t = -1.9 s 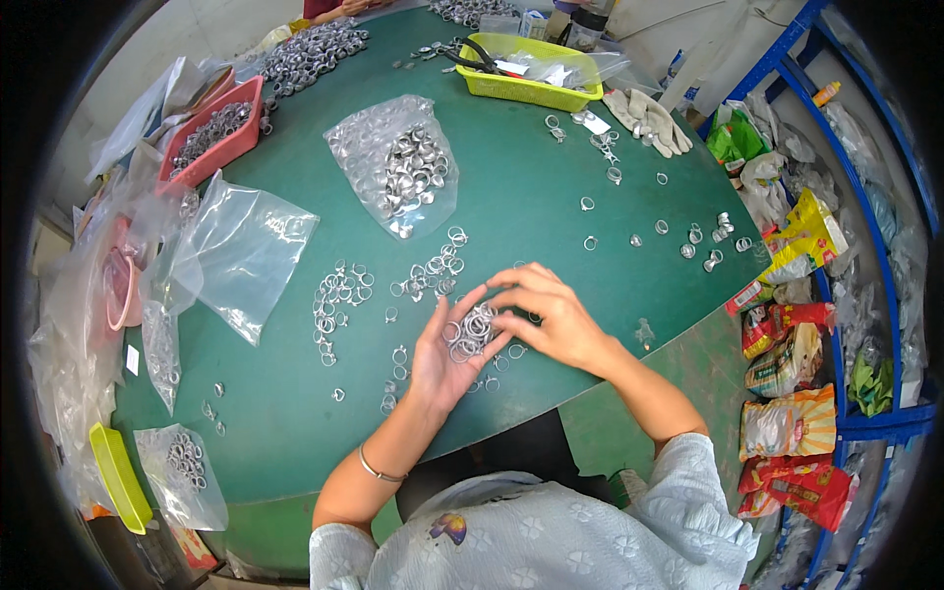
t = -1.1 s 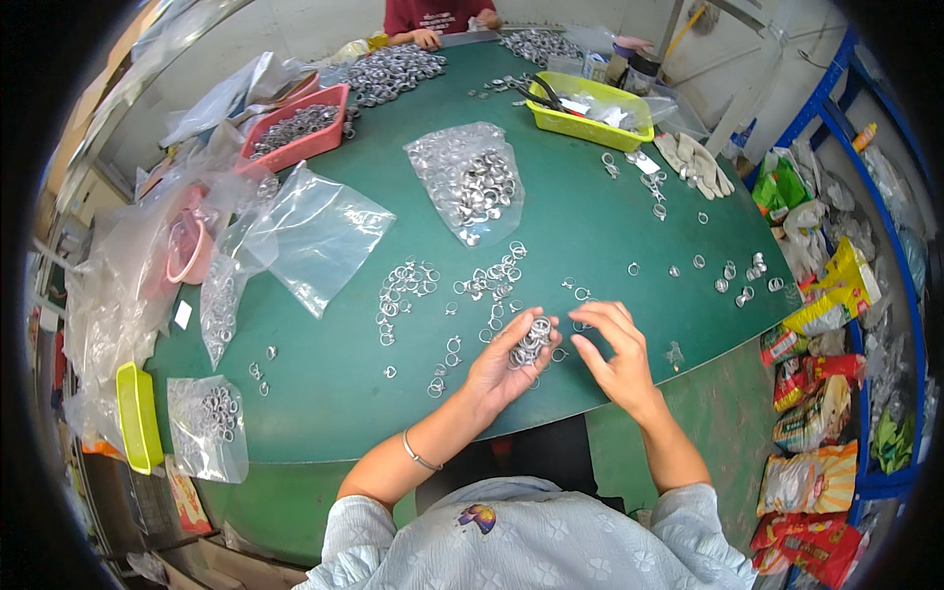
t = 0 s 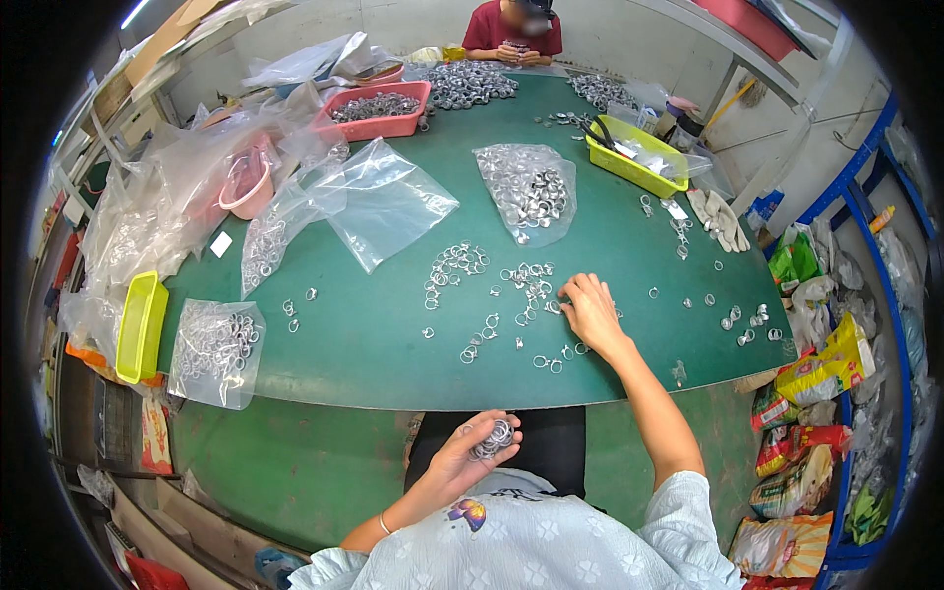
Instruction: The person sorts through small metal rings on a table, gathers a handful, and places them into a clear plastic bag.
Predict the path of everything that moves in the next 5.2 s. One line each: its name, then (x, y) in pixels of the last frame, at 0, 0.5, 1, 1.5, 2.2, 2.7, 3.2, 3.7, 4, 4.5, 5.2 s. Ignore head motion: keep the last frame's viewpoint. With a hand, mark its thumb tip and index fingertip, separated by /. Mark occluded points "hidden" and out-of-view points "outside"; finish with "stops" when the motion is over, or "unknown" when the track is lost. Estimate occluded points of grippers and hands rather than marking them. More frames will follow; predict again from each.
handful of silver rings: (494, 438) (489, 436) (489, 434) (488, 434) (491, 434) (491, 434) (490, 433) (479, 433) (480, 432) (481, 432) (509, 384)
left hand: (486, 422)/(500, 416) (483, 420)/(496, 413) (481, 419)/(495, 411) (481, 420)/(495, 412) (483, 419)/(497, 413) (482, 419)/(495, 412) (484, 416)/(496, 410) (473, 415)/(483, 407) (471, 412)/(482, 404) (472, 410)/(482, 404) (497, 358)/(513, 354)
right hand: (562, 309)/(563, 296) (572, 289)/(569, 289) (558, 294)/(563, 285) (559, 286)/(561, 281) (554, 297)/(555, 292) (551, 299)/(554, 291) (555, 294)/(558, 288) (553, 289)/(555, 285) (555, 292)/(556, 285) (552, 296)/(554, 289) (610, 330)/(613, 318)

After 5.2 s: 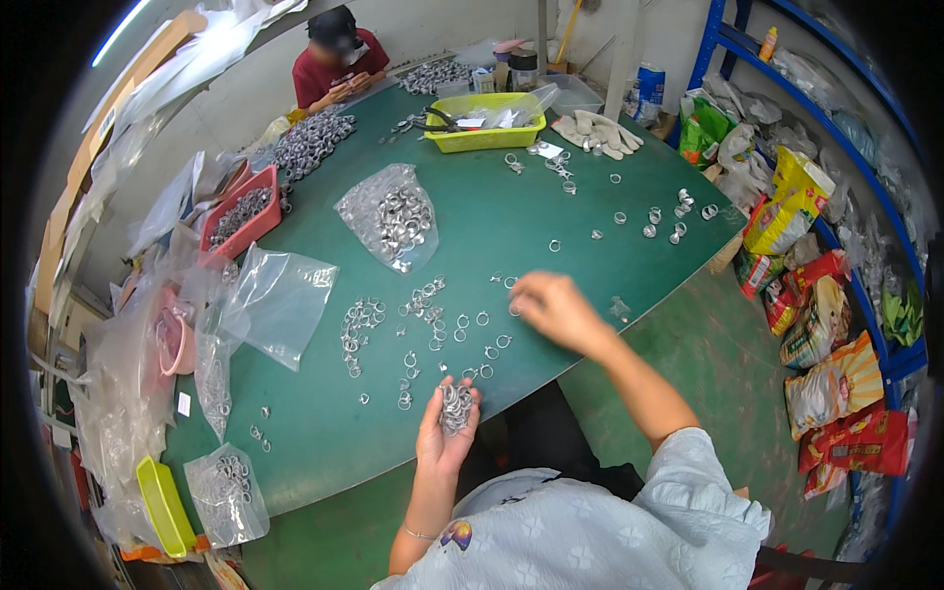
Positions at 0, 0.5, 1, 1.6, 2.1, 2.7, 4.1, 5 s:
handful of silver rings: (456, 407) (450, 404) (443, 405) (446, 402) (394, 412) (238, 467) hidden hidden
left hand: (432, 391)/(446, 378) (425, 391)/(438, 379) (417, 394)/(427, 382) (421, 393)/(429, 380) (367, 406)/(376, 391) (222, 469)/(223, 465) (270, 431)/(253, 418) (322, 401)/(298, 377)
right hand: (522, 309)/(520, 296) (601, 223)/(603, 218) (610, 202)/(609, 199) (666, 245)/(685, 225) (576, 302)/(576, 285) (576, 299)/(576, 288) (572, 306)/(570, 294) (524, 293)/(528, 260)

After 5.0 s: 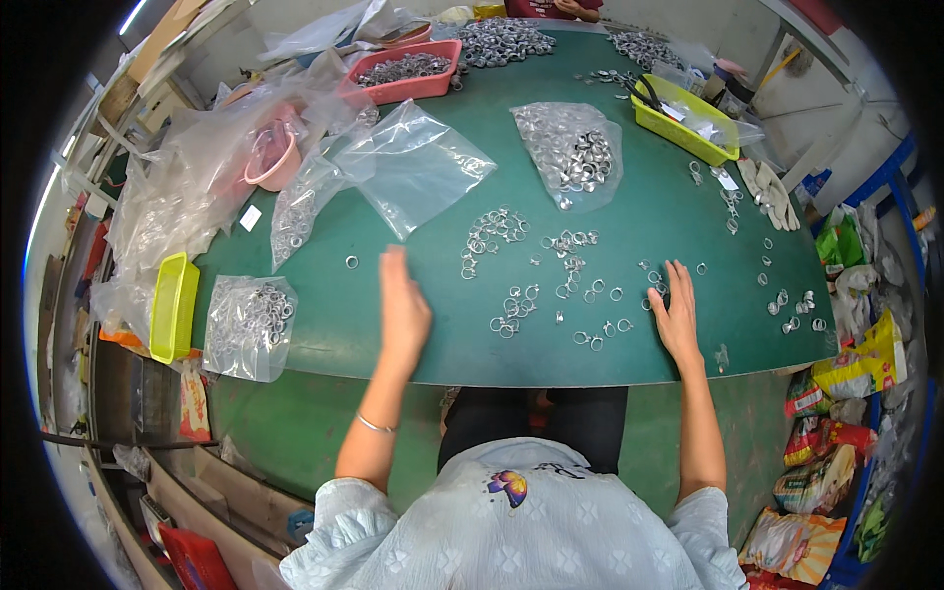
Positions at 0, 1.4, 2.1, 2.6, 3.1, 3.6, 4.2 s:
pile of loose silver rings: (546, 270) (546, 270) (546, 270) (546, 270) (546, 270) (546, 270) (557, 291)
left hand: (409, 285)/(399, 250) (391, 279)/(388, 262) (531, 312)/(535, 254) (445, 339)/(440, 315) (450, 338)/(449, 313) (472, 275)/(470, 239) (523, 285)/(538, 264)
right hand: (652, 292)/(670, 265) (512, 296)/(509, 287) (624, 275)/(616, 275) (771, 249)/(770, 248) (794, 268)/(794, 257) (614, 255)/(605, 235) (590, 272)/(575, 265)

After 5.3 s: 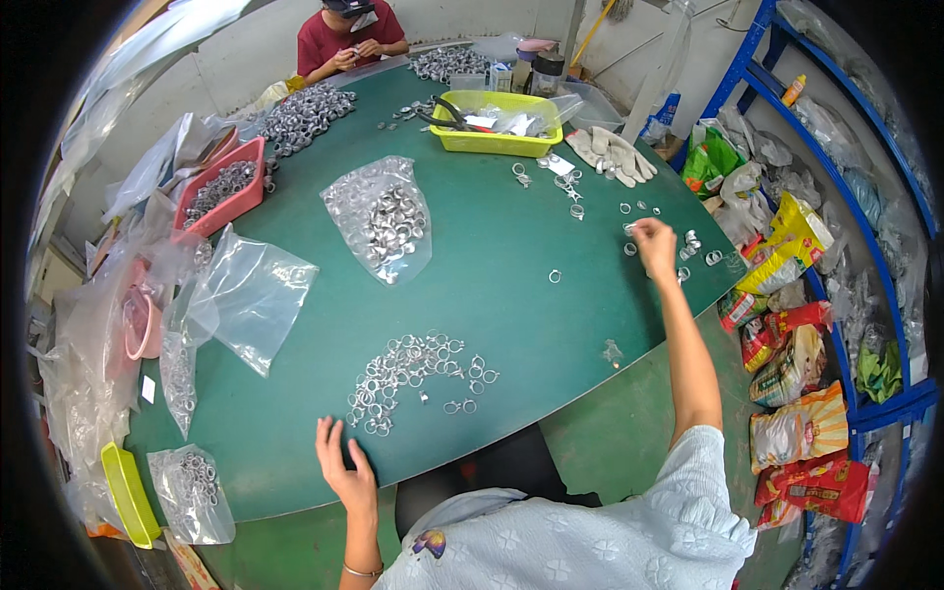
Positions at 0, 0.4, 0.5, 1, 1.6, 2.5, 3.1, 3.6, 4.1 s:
small bunch of silver rings: hidden hidden hidden hidden hidden (651, 227) (652, 212) (646, 210) (626, 213)
left hand: (348, 443)/(338, 423) (344, 443)/(331, 424) (347, 443)/(334, 424) (379, 435)/(357, 404) (393, 378)/(380, 349) (398, 365)/(389, 337) (398, 368)/(386, 336) unknown
right hand: (634, 229)/(634, 227) (659, 228)/(660, 226) (659, 226)/(661, 222) (483, 413)/(463, 340) (418, 376)/(406, 331) (652, 227)/(652, 227) (648, 214)/(649, 205) (639, 207)/(638, 204) (621, 212)/(624, 206)

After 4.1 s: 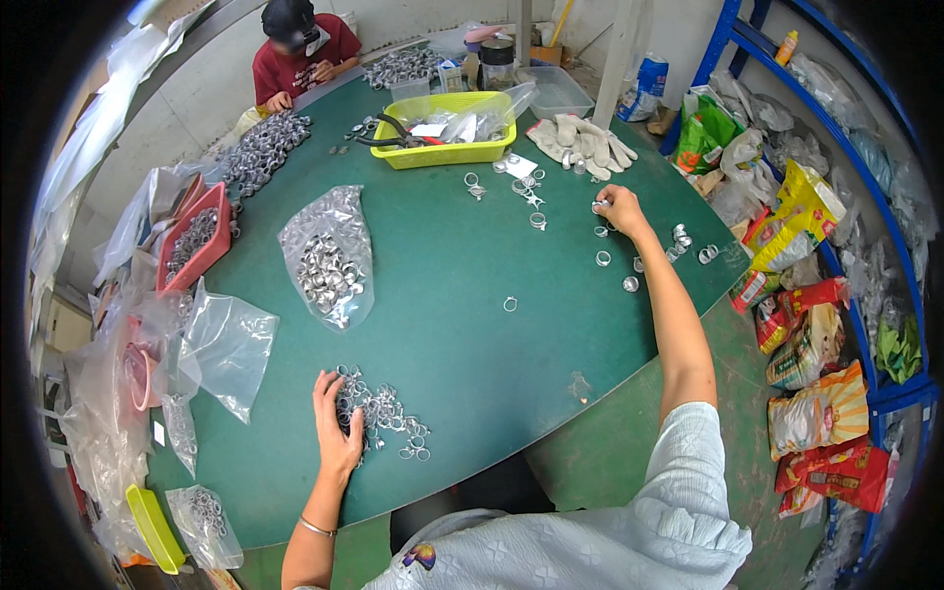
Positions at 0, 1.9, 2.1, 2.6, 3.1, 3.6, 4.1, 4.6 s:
small bunch of silver rings: (603, 204) (629, 222) (614, 223) (608, 222) (657, 216) (641, 245) (638, 244) (608, 174)
right hand: (597, 204)/(600, 197) (610, 208)/(614, 212) (600, 225)/(611, 224) (598, 226)/(607, 224) (653, 197)/(649, 199) (634, 243)/(646, 246) (630, 249)/(645, 248) (599, 179)/(602, 174)

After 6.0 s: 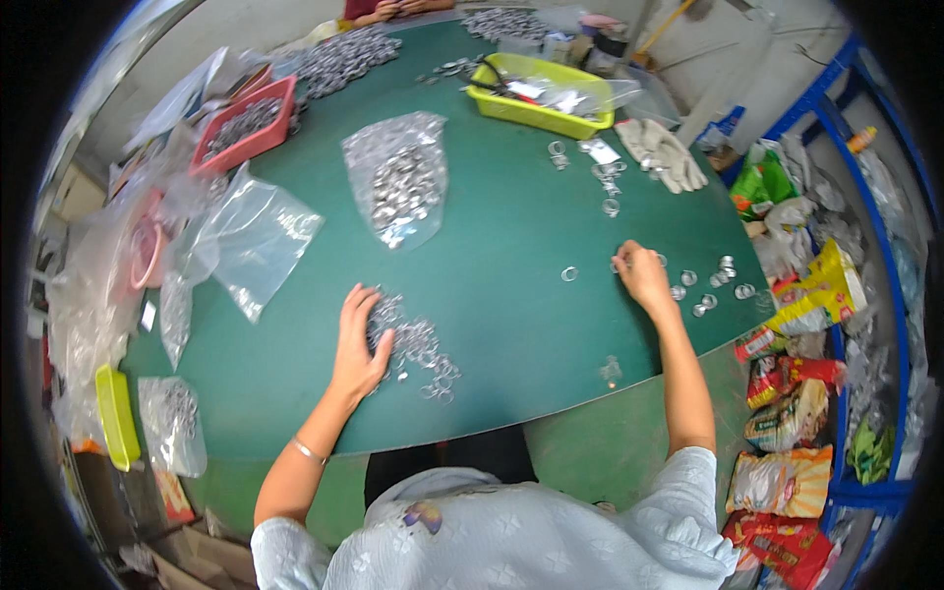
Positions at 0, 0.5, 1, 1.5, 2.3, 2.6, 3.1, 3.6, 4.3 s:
small bunch of silver rings: (622, 263) (631, 261) (571, 269) (487, 328) (480, 313) (468, 312) (386, 275) (224, 220) hidden
small clear plastic bag with rings: (201, 186) (201, 186) (201, 186) (201, 186) (193, 195) (213, 191) (190, 188) (227, 241) (271, 399)
left hand: (390, 332)/(378, 298) (392, 328)/(380, 291) (392, 326)/(382, 294) (391, 319)/(380, 291) (170, 214)/(164, 198) (191, 199)/(193, 195) (169, 152)/(172, 144) (172, 216)/(174, 207) (228, 389)/(227, 383)
right hand: (613, 261)/(622, 260) (616, 262)/(621, 256) (555, 275)/(560, 271) (466, 307)/(460, 314) (483, 294)/(476, 292) (470, 292)/(462, 289) (385, 256)/(378, 254) (221, 209)/(218, 210) (235, 373)/(238, 363)

